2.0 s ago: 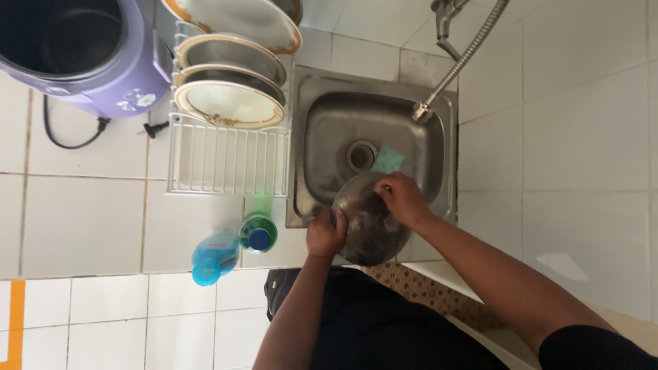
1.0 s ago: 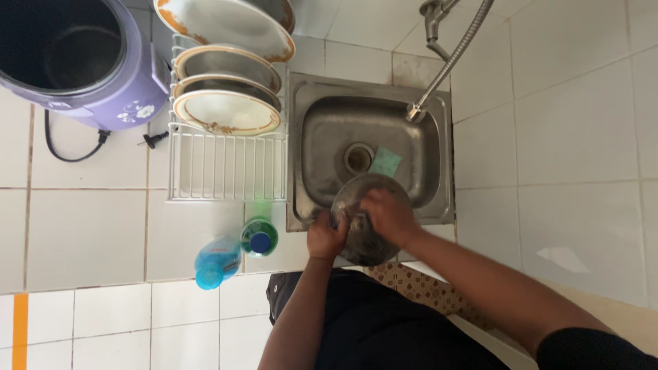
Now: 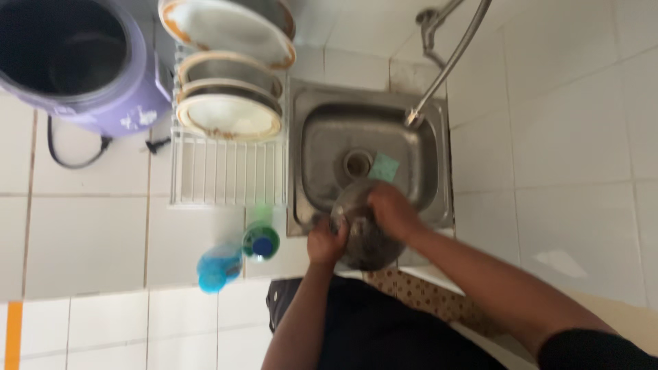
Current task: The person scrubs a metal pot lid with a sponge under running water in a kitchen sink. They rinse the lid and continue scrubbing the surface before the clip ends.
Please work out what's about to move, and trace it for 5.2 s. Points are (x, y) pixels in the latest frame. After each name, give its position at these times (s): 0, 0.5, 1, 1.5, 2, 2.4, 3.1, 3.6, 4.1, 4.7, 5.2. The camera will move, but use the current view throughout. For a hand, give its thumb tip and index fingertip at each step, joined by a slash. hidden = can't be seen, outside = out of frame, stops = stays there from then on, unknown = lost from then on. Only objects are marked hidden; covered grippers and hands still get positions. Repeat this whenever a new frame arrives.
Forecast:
round metal pot lid: (370, 224) (369, 224) (372, 222) (370, 223) (371, 223) (372, 222) (370, 223) (370, 210) (362, 188) (365, 177) (368, 174)
steel wool scrubber: hidden hidden hidden hidden hidden hidden hidden (424, 198) (436, 187) (426, 238) (426, 238)
left hand: (345, 216)/(333, 222) (345, 218)/(332, 226) (342, 217)/(334, 222) (341, 218)/(332, 225) (343, 218)/(333, 223) (344, 217)/(332, 225) (344, 217)/(334, 224) (334, 200)/(331, 210) (320, 175)/(327, 189) (324, 163)/(332, 182) (328, 159)/(335, 173)
right hand: (373, 201)/(371, 203) (370, 202)/(367, 203) (369, 220)/(364, 217) (367, 224)/(359, 219) (369, 229)/(363, 220) (366, 228)/(361, 221) (369, 222)/(362, 219) (416, 196)/(416, 196) (427, 185)/(427, 185) (434, 82)/(421, 90) (441, 72)/(431, 71)

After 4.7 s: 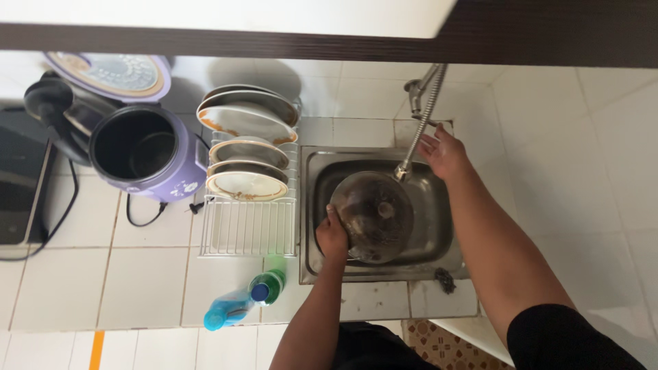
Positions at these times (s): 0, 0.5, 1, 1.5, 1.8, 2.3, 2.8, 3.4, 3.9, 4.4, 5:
round metal pot lid: (371, 217) (375, 214) (388, 212) (399, 207) (382, 209) (370, 209) (394, 220) (405, 217) (384, 210) (375, 208) (371, 209)
left hand: (330, 205)/(341, 222) (335, 201)/(345, 213) (346, 199)/(356, 218) (366, 193)/(362, 203) (339, 195)/(348, 209) (329, 201)/(341, 214) (352, 197)/(358, 215) (371, 193)/(369, 196) (348, 189)/(350, 215) (343, 190)/(350, 214) (332, 194)/(344, 216)
right hand: (440, 124)/(432, 131) (443, 115)/(435, 114) (430, 207)/(417, 211) (447, 203)/(439, 204) (420, 201)/(424, 200) (365, 208)/(368, 186) (429, 194)/(426, 197) (450, 188)/(445, 198) (420, 181)/(418, 183) (369, 199)/(372, 179) (418, 154)/(425, 121)

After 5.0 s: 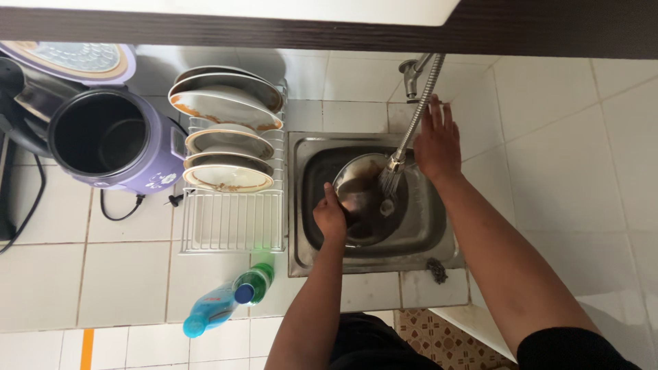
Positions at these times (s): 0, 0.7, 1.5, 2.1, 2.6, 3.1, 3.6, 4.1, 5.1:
round metal pot lid: (370, 199) (377, 208) (399, 232) (383, 221) (367, 232) (369, 242) (369, 246) (380, 245) (385, 250)
steel wool scrubber: (436, 270) (436, 270) (436, 270) (436, 270) (436, 270) (443, 256) (426, 240) (426, 228) (422, 220)
left hand: (328, 185)/(342, 207) (327, 199)/(341, 213) (379, 204)/(364, 210) (340, 204)/(346, 223) (323, 210)/(333, 230) (335, 219)/(340, 245) (336, 224)/(338, 249) (348, 234)/(353, 251) (364, 217)/(354, 236)
right hand: (419, 139)/(426, 104) (423, 189)/(416, 193) (442, 193)/(428, 208) (430, 194)/(419, 201) (433, 264)/(437, 246) (433, 255)/(438, 247) (419, 237)/(417, 231) (422, 224)/(419, 222) (415, 216)/(414, 211)

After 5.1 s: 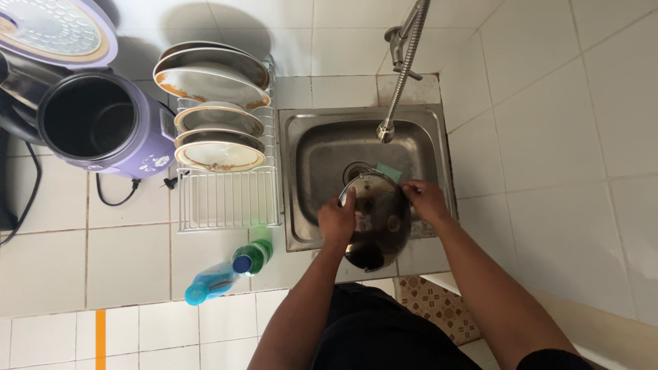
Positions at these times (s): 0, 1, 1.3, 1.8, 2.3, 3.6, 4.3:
round metal pot lid: (375, 221) (373, 224) (374, 226) (373, 231) (362, 235) (368, 237) (367, 238)
steel wool scrubber: (410, 190) hidden hidden (382, 196) (392, 208) (378, 222) (375, 219)
left hand: (352, 189)/(344, 210) (351, 190)/(341, 209) (351, 192)/(340, 207) (354, 195)/(341, 211) (350, 205)/(339, 196) (366, 211)/(343, 218) (363, 210)/(343, 215)
right hand: (404, 187)/(404, 183) (364, 211)/(361, 209) (370, 211)/(366, 212) (378, 198)/(378, 198) (390, 208)/(391, 196) (374, 211)/(379, 209) (375, 208)/(376, 208)

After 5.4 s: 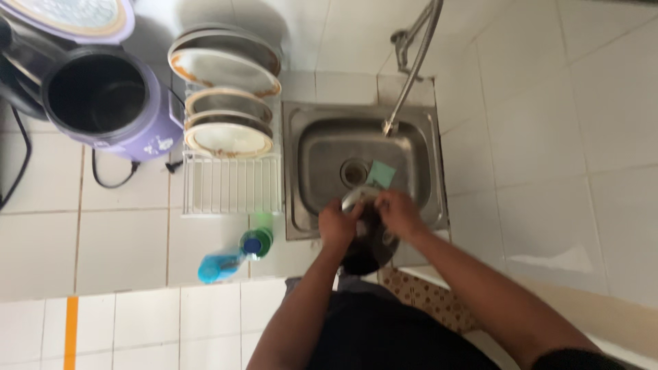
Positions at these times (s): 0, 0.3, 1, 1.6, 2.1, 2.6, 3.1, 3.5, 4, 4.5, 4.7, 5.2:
steel wool scrubber: (381, 207) (376, 213) (383, 203) hidden hidden hidden hidden hidden hidden (398, 196) (408, 199) (403, 208)
left hand: (361, 202)/(342, 209) (362, 200)/(342, 210) (359, 201)/(346, 209) (362, 199)/(342, 204) (360, 200)/(348, 209) (361, 202)/(344, 209) (361, 200)/(346, 204) (361, 201)/(344, 208) (362, 201)/(344, 206) (365, 202)/(349, 203) (365, 196)/(354, 202) (358, 227)/(338, 218)
right hand: (375, 205)/(375, 206) (374, 204)/(375, 205) (377, 209)/(376, 210) (368, 219)/(369, 220) (370, 215)/(369, 220) (362, 236)/(359, 237) (370, 215)/(370, 215) (370, 216)/(364, 212) (367, 225)/(364, 224) (392, 194)/(396, 197) (403, 195)/(403, 196) (410, 199)/(406, 199)

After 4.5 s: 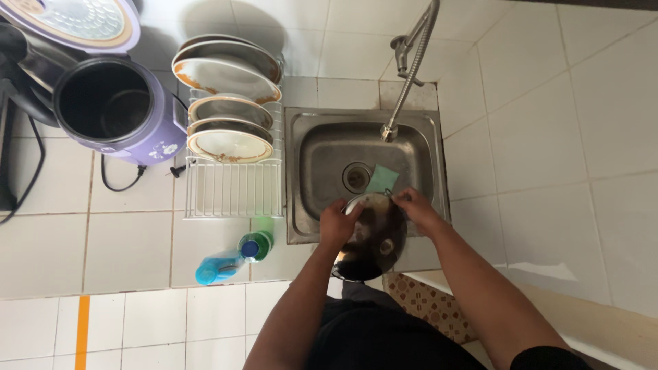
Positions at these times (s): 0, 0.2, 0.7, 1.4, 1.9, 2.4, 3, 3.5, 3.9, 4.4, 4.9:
round metal pot lid: (370, 236) (371, 233) (371, 230) (357, 230) (355, 228) (352, 229) (350, 228) (351, 226) (352, 225) (369, 228) (374, 227)
steel wool scrubber: (398, 197) (407, 200) (403, 209) (397, 221) (390, 239) (382, 212) (375, 205) (374, 221) (372, 233) (397, 186) hidden
left hand: (362, 203)/(347, 204) (362, 197)/(352, 204) (355, 228)/(336, 219) (350, 228)/(328, 217) (350, 228)/(319, 216) (346, 227)/(320, 221) (347, 227)/(319, 225) (345, 222)/(321, 226) (340, 216)/(322, 211) (336, 194)/(339, 202) (334, 210)/(323, 212)
right hand: (392, 195)/(396, 198) (402, 197)/(403, 197) (411, 200)/(407, 201) (397, 221)/(397, 212) (386, 235)/(386, 230) (379, 214)/(380, 211) (370, 213)/(370, 211) (364, 225)/(361, 217) (372, 236)/(371, 227) (390, 185)/(391, 185) (413, 199)/(407, 201)

